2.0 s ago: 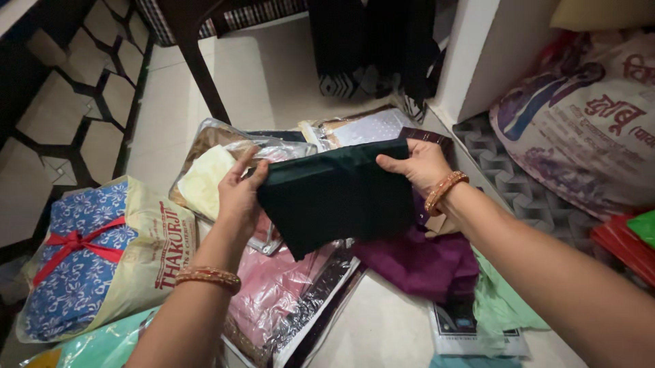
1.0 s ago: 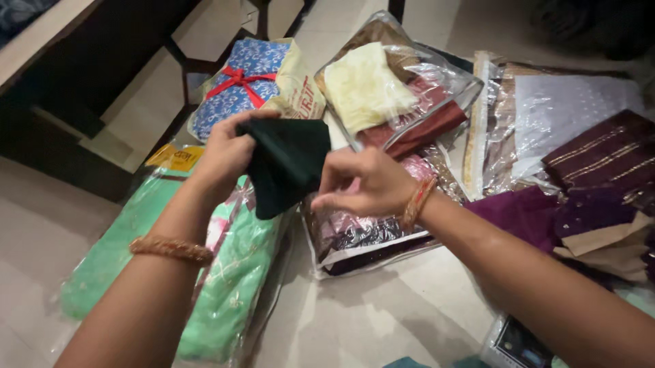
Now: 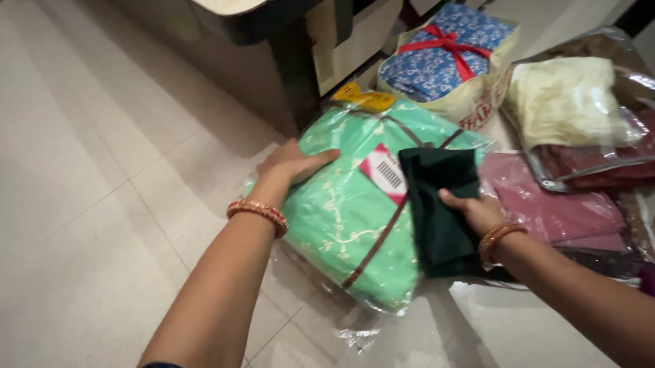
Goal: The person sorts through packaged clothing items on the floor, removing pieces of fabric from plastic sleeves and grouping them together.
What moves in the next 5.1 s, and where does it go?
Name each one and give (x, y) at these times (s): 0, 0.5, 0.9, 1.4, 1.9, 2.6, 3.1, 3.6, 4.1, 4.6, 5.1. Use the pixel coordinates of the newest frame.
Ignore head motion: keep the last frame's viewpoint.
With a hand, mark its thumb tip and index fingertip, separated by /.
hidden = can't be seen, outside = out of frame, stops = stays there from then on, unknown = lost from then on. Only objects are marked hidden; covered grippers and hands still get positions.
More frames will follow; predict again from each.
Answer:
folded dark green cloth: (442, 212) (571, 221) (610, 187) (534, 186) (496, 263) (488, 262) (485, 265) (470, 263) (476, 264) (470, 268) (574, 280)
mint green saree in plastic sleeve: (363, 199) (476, 228) (521, 230) (590, 242) (590, 242) (590, 242) (590, 242) (590, 242) (590, 242) (590, 242) (599, 246)
dark olive saree in plastic sleeve: hidden hidden hidden (452, 221) (452, 221) (452, 221) (451, 217) (446, 218) (444, 220) (438, 225) (469, 219)
left hand: (336, 156)/(298, 149) (413, 177)/(411, 185) (448, 204)/(456, 210) (463, 212)/(466, 198) (409, 276)/(421, 209) (445, 207)/(432, 163) (459, 180)/(457, 171) (449, 177)/(444, 174) (447, 179)/(443, 168) (436, 192)/(423, 154) (512, 177)/(517, 207)
right hand: (442, 193)/(442, 201) (564, 206)/(587, 205) (618, 169)/(637, 167) (542, 168)/(533, 180) (506, 252)/(508, 230) (481, 258)/(450, 218) (481, 251)/(472, 216) (468, 261)/(450, 231) (469, 255)/(451, 230) (476, 259)/(496, 233) (596, 272)/(593, 254)

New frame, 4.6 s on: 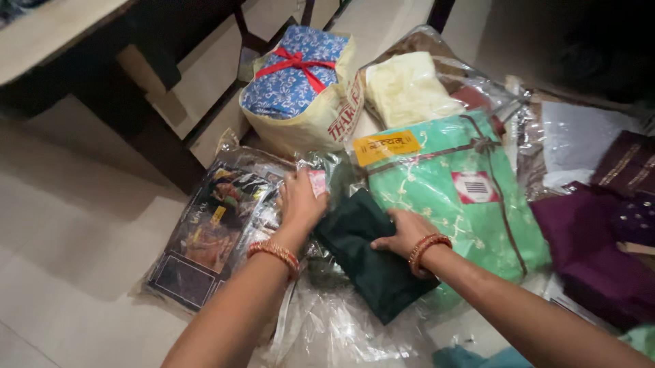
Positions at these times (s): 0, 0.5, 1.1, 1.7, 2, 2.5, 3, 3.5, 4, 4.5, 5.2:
folded dark green cloth: (375, 254) (452, 233) (465, 230) (425, 343) (410, 363) (395, 329) (391, 306) (368, 227) (354, 217) (346, 229) (351, 226)
mint green saree in plastic sleeve: (450, 204) (458, 197) (469, 193) stops
dark olive saree in plastic sleeve: (333, 225) (355, 211) (355, 211) (356, 214) (365, 221) (365, 221) (363, 217) (373, 216) (364, 221) stops
left hand: (326, 194)/(303, 163) (380, 161)/(398, 184) (397, 278)/(391, 225) (371, 246)/(367, 244) (373, 252)/(371, 246) (372, 289)/(378, 275) (344, 287)/(373, 265) (364, 303)/(393, 273) (334, 235)/(336, 209) (283, 196)/(283, 185) (270, 191)/(280, 187)
right hand: (375, 243)/(386, 213) (461, 220)/(459, 205) (487, 228)/(465, 221) (449, 313)/(420, 314) (407, 319)/(395, 332) (402, 280)/(386, 282) (388, 285)/(377, 265) (377, 220)/(371, 210) (358, 192)/(378, 177) (317, 229)/(325, 185) (347, 195)/(359, 185)

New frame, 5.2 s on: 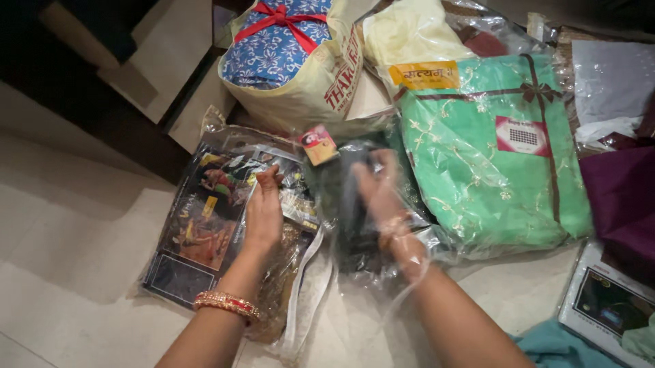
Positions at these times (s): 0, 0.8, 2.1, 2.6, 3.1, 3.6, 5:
folded dark green cloth: (356, 204) (334, 205) (369, 211) (352, 211) (352, 211) (352, 211) (360, 209)
dark olive saree in plastic sleeve: (368, 199) (364, 195) (382, 199) (367, 206) (374, 210) (377, 205) (388, 212)
left hand: (260, 173)/(274, 167) (281, 181)/(283, 161) (369, 233)/(354, 179) (354, 292)/(387, 275) (329, 314)/(353, 299) (314, 319)/(343, 296) (320, 263)/(315, 267)
right hand: (349, 171)/(363, 159) (309, 203)/(307, 173) (430, 228)/(423, 196) (398, 294)/(408, 251) (418, 334)/(413, 312) (416, 252)/(417, 232) (486, 336)/(440, 267)

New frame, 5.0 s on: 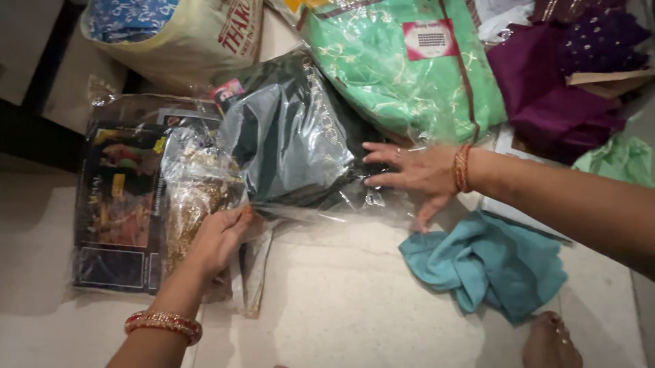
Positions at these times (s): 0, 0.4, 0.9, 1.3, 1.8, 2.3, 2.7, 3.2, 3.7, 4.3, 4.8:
folded dark green cloth: (276, 143) (279, 148) (274, 144) (270, 142) (215, 123) (136, 175) (127, 181) hidden hidden hidden hidden
mint green saree in plastic sleeve: (404, 59) (404, 59) (404, 59) (404, 59) (404, 59) (404, 59) (404, 59) (403, 49) (390, 84) (381, 79) (358, 70)
dark olive saree in plastic sleeve: (302, 138) (301, 137) (293, 135) (293, 131) (228, 122) (155, 171) (142, 179) (129, 191) stops
left hand: (252, 210)/(252, 216) (243, 191)/(250, 213) (254, 187)/(258, 175) (276, 203)/(282, 157) (157, 141)/(224, 117) (113, 234)/(88, 171) (188, 192)/(81, 152) (171, 168)/(60, 125) (340, 141)/(298, 71) (363, 112)/(334, 127) (294, 73)/(253, 55)
right hand: (421, 233)/(369, 181) (377, 133)/(393, 144) (365, 142)/(383, 142) (365, 134)/(387, 123) (311, 145)/(297, 119) (213, 204)/(228, 171) (212, 212)/(239, 186) (290, 111)/(322, 88) (428, 97)/(424, 68) (462, 52)/(469, 76) (436, 52)/(451, 61)

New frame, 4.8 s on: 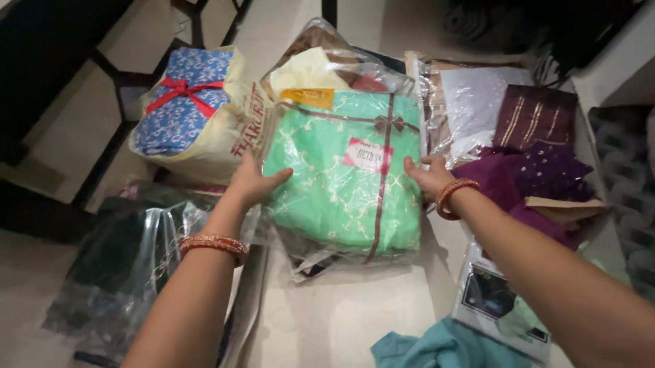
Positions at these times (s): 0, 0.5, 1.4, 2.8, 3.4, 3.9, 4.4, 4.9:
mint green saree in plastic sleeve: (343, 172) (338, 177) (340, 133) (303, 130) (85, 181) (87, 273) (95, 281) (121, 256)
left hand: (289, 176)/(259, 161) (282, 251)/(248, 185) (255, 164)/(260, 140) (253, 131)/(267, 131) (96, 272)/(96, 234) (25, 354)/(32, 331) (90, 253)/outside (297, 221)/(300, 194)
right hand: (404, 160)/(422, 164) (406, 267)/(422, 227) (409, 172)/(415, 155) (337, 145)/(326, 124) (225, 271)/(207, 250) (138, 350)/(153, 335) (162, 323)/(202, 285) (313, 212)/(310, 204)

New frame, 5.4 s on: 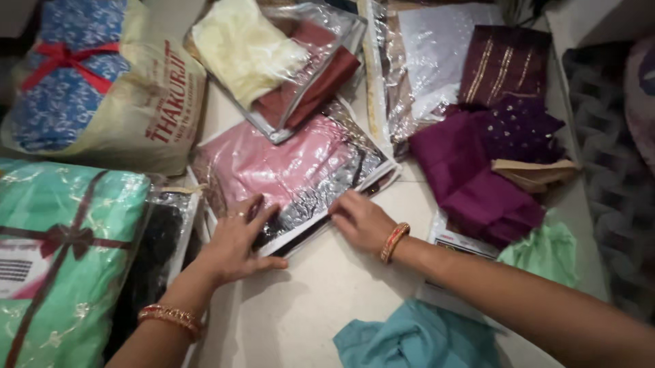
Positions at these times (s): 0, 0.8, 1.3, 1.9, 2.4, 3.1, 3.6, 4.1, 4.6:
left hand: (283, 266)/(277, 207) (285, 237)/(283, 206) (283, 245)/(288, 213) (252, 245)/(236, 230) (251, 259)/(259, 258) (262, 256)/(256, 251) (285, 247)/(269, 206) (324, 266)/(326, 213) (318, 175)/(316, 155)
right hand: (337, 220)/(337, 213) (284, 270)/(285, 254) (280, 253)/(286, 249) (274, 264)/(279, 259) (252, 283)/(264, 266) (268, 265)/(276, 265) (326, 225)/(334, 226) (388, 189)/(394, 190) (348, 154)/(353, 128)

